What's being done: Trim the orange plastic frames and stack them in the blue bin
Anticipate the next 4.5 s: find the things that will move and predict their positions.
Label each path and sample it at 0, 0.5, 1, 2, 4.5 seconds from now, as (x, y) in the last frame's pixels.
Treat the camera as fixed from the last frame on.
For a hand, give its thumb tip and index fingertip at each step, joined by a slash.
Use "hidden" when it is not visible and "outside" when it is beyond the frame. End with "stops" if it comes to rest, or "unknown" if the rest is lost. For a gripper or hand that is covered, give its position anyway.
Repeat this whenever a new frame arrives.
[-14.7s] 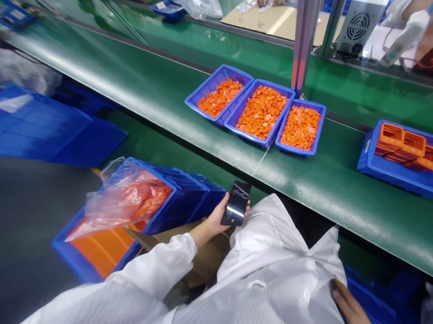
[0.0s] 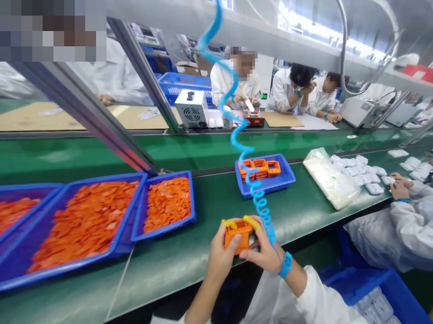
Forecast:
stack of orange plastic frames: (237, 235) (247, 232) (234, 225) (230, 227) (221, 198)
left hand: (240, 231)/(239, 223) (239, 221)/(244, 226) (236, 241)/(211, 212) (235, 236)/(219, 212) unknown
right hand: (238, 256)/(242, 220) (243, 240)/(245, 218) (240, 217)/(239, 223) (231, 223)/(233, 223) (226, 203)/(233, 186)

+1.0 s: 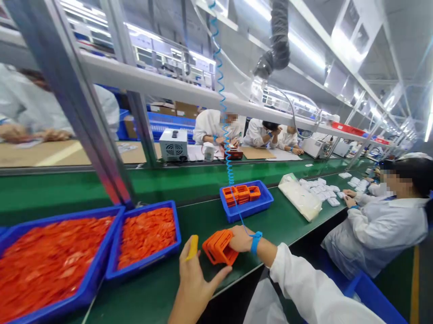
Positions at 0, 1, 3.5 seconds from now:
stack of orange plastic frames: (220, 248) (216, 251) (207, 223)
right hand: (226, 239)/(226, 245) (217, 245)/(219, 247) (213, 226)/(218, 211)

